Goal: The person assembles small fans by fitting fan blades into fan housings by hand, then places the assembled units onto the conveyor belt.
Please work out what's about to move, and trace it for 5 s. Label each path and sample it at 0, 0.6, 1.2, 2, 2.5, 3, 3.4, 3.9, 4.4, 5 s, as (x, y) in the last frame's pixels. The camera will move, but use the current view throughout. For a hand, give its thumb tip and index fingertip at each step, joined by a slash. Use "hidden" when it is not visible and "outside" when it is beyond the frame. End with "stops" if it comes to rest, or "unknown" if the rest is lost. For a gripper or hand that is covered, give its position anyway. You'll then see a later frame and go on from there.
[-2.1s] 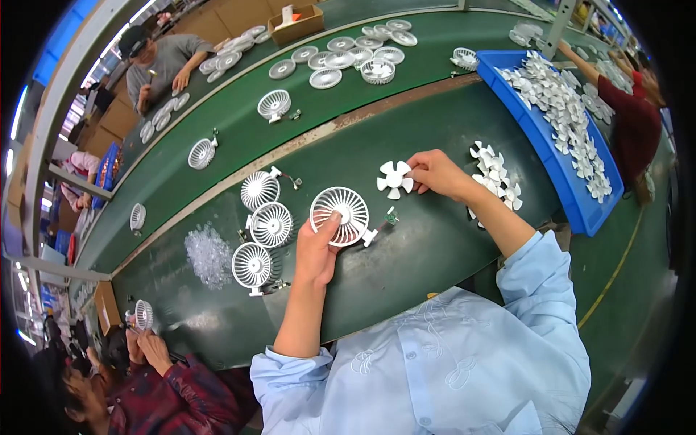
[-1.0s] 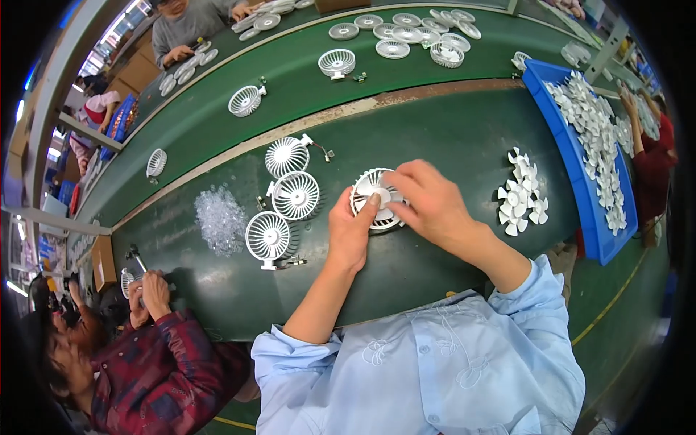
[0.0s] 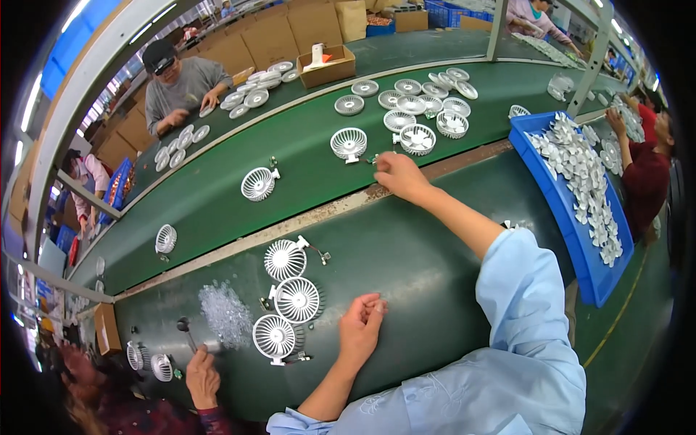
white fan housing: (348, 142) (373, 144) (380, 307) (377, 306) (383, 307) (386, 306) (394, 302) (387, 301) (392, 307) (410, 138)
white fan blade: hidden hidden hidden (472, 216) (443, 242) (441, 257) (399, 295) (395, 285) (397, 299) (420, 131)
left hand: (380, 306)/(379, 296) (379, 305)/(378, 296) (373, 304)/(375, 295) (369, 299)/(371, 293) (374, 305)/(375, 294) (380, 297)/(383, 290) (378, 291)/(388, 287) (386, 297)/(384, 285) (387, 301)/(380, 286) (393, 307)/(392, 298)
right hand: (377, 177)/(375, 167) (374, 166)/(369, 162) (487, 266)/(491, 246) (481, 230)/(480, 225) (451, 254)/(449, 237) (444, 273)/(445, 257) (405, 315)/(399, 299) (403, 301)/(400, 275) (400, 302)/(405, 288) (422, 230)/(421, 221)

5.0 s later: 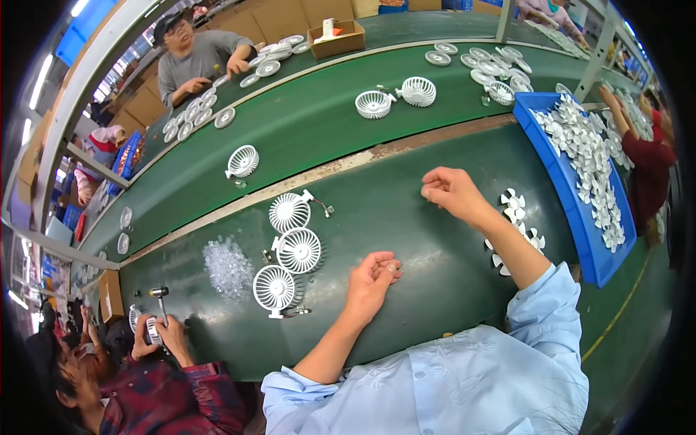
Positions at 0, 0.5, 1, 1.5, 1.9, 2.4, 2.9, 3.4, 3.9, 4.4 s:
white fan housing: (373, 104) (384, 102) (325, 135) (374, 261) (399, 266) (401, 263) (385, 258) (367, 248) (371, 252) (387, 256)
white fan blade: hidden hidden hidden hidden hidden (449, 187) (422, 212) (435, 248) (428, 259) (380, 262)
left hand: (393, 264)/(393, 256) (394, 262)/(390, 252) (388, 265)/(385, 252) (383, 255)/(384, 244) (398, 261)/(398, 247) (397, 265)/(394, 249) (389, 253)/(387, 240) (367, 245)/(364, 236) (370, 248)/(368, 240) (371, 246)/(380, 242)
right hand: (424, 189)/(423, 181) (393, 116)/(387, 108) (347, 135)/(345, 134) (466, 234)/(457, 214) (495, 229)/(494, 208) (460, 202)/(460, 184) (437, 196)/(437, 199) (437, 244)/(430, 228) (436, 266)/(435, 250) (401, 268)/(395, 247)

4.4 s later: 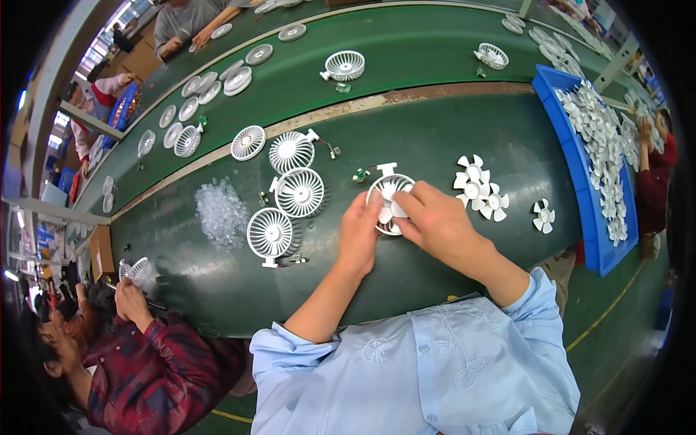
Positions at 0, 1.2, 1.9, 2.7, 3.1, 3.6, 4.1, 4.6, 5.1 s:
white fan housing: (394, 203) (513, 51) stops
white fan blade: (395, 203) (513, 50) stops
white fan housing: (345, 65) (345, 65) (345, 65) (363, 58) (350, 190) (381, 217) (375, 215) (363, 195) (385, 189)
white fan blade: hidden hidden hidden hidden hidden (470, 171) (455, 145) (425, 197) (436, 194)
flat white fan grille cover: (248, 142) (248, 142) (236, 145) (391, 54) stops
left hand: (376, 192)/(385, 189) (391, 204)/(388, 193) (386, 212)/(385, 199) (383, 206)/(384, 196) (365, 194)/(369, 188) (386, 202)/(386, 192) (390, 200)/(392, 191) (369, 195)/(370, 188) (371, 197)/(369, 188)
right hand: (407, 219)/(403, 195) (402, 94)/(401, 98) (254, 160)/(243, 139) (398, 81)/(398, 79) (401, 236)/(390, 217) (468, 174)/(473, 161) (459, 154)/(455, 136) (437, 189)/(427, 186) (444, 204)/(439, 187)

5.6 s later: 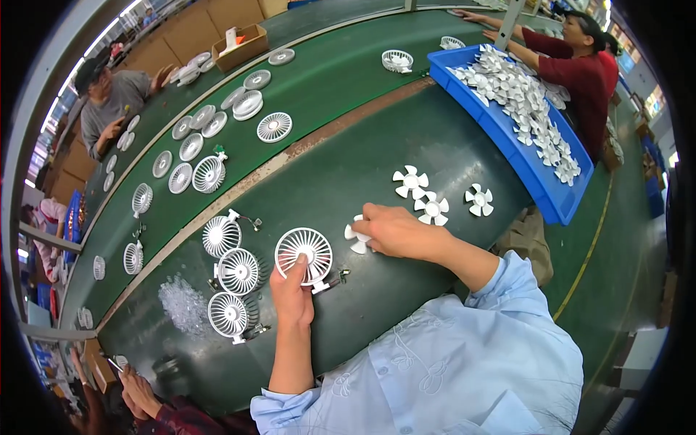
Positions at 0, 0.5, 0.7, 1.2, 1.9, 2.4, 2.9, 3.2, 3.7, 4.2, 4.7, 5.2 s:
white fan housing: (303, 256) (259, 271) (243, 278) (256, 273) (357, 102) stops
white fan blade: (362, 234) (302, 259) (290, 259) (305, 258) (330, 82) stops
white fan housing: (209, 174) (209, 174) (209, 174) (209, 174) (257, 141) (300, 227) (362, 254) (355, 261) (360, 258) (340, 264) (328, 252) (325, 252)
white fan blade: (411, 182) (411, 182) (411, 182) (411, 182) (411, 182) (411, 182) (411, 182) (411, 182) (411, 182) (411, 182) (373, 185) (366, 217)
white fan housing: (142, 199) (142, 199) (142, 199) (142, 199) (142, 199) (142, 199) (142, 199) (196, 149) (254, 164) (277, 185) stops
left hand: (304, 257)/(301, 248) (306, 251)/(311, 243) (309, 251)/(307, 241) (316, 254)/(309, 244) (316, 256)/(314, 247) (269, 252)/(286, 234) (339, 256)/(329, 241) (335, 257)/(328, 244) (347, 261)/(338, 245) (334, 264)/(331, 247) (324, 256)/(320, 241) (321, 255)/(316, 240)
right hand: (371, 242)/(358, 228) (332, 262)/(317, 244) (325, 263)/(309, 243) (328, 256)/(331, 242) (265, 157)/(259, 142) (306, 225)/(296, 218) (222, 172)/(212, 163) (196, 162)/(189, 161) (265, 171)/(260, 166) (414, 178)/(409, 161) (383, 187)/(380, 177) (380, 208)/(371, 192)

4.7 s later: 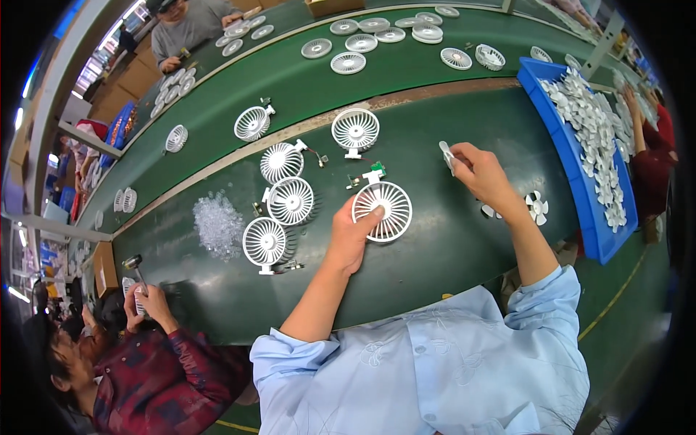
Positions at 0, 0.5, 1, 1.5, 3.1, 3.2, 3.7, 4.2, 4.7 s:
white fan housing: (382, 211) (377, 210) (378, 205) (371, 204) (379, 208) (381, 212) (456, 49) stops
white fan blade: (447, 157) (433, 185) (383, 205) (375, 205) (380, 208) (382, 211) (456, 48) stops
white fan housing: (252, 123) (252, 123) (252, 123) (252, 123) (252, 123) (252, 123) (252, 123) (343, 90) (396, 136)
white fan blade: (492, 207) (492, 207) (492, 207) (492, 207) (492, 207) (492, 207) (492, 207) (470, 203) (462, 202)
left hand: (383, 210)/(381, 195) (380, 208)/(378, 193) (367, 197)/(378, 194) (379, 206)/(375, 192) (383, 211)/(375, 194) (385, 214)/(376, 198) (381, 211)/(377, 200) (362, 108)/(353, 91) (401, 153)/(404, 143)
right hand: (455, 162)/(453, 153) (447, 182)/(443, 163) (403, 219)/(399, 196) (401, 208)/(398, 176) (393, 216)/(396, 198) (396, 217)/(401, 202) (442, 110)/(439, 112) (467, 217)/(468, 200) (460, 214)/(461, 197)

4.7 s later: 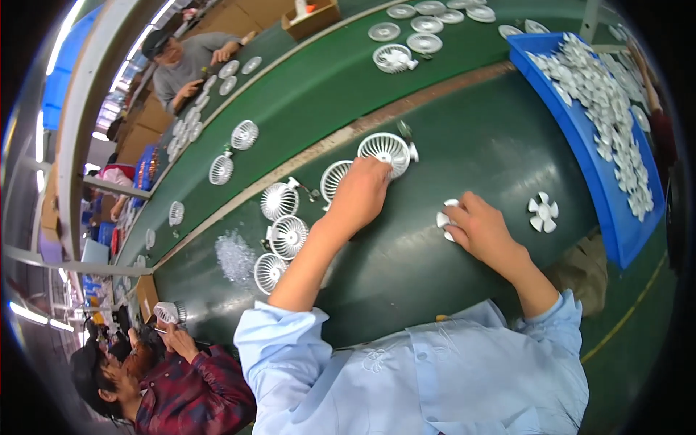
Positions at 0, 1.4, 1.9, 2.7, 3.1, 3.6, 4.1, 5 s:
white fan housing: (339, 182) (339, 182) (339, 182) (339, 182) (343, 192) (383, 248) (396, 248) (370, 233)
white fan housing: (384, 156) (376, 240) (366, 248) (384, 243) (434, 72) stops
white fan blade: (454, 220) (431, 232) (365, 248) (382, 241) (434, 71) stops
white fan blade: (543, 212) (543, 212) (543, 212) (543, 212) (529, 209) (511, 206) (447, 217) (445, 215)
left hand: (383, 177)/(385, 167) (361, 228)/(381, 224) (378, 239)/(378, 225) (384, 243)/(376, 224) (372, 220)/(363, 199) (379, 218)/(371, 217) (381, 230)/(380, 226) (358, 221)/(376, 220)
right hand: (455, 231)/(453, 213) (443, 240)/(441, 218) (395, 249)/(387, 219) (407, 232)/(414, 217) (462, 134)/(464, 121) (513, 212)/(519, 196) (449, 218)/(450, 206) (456, 224)/(451, 202)

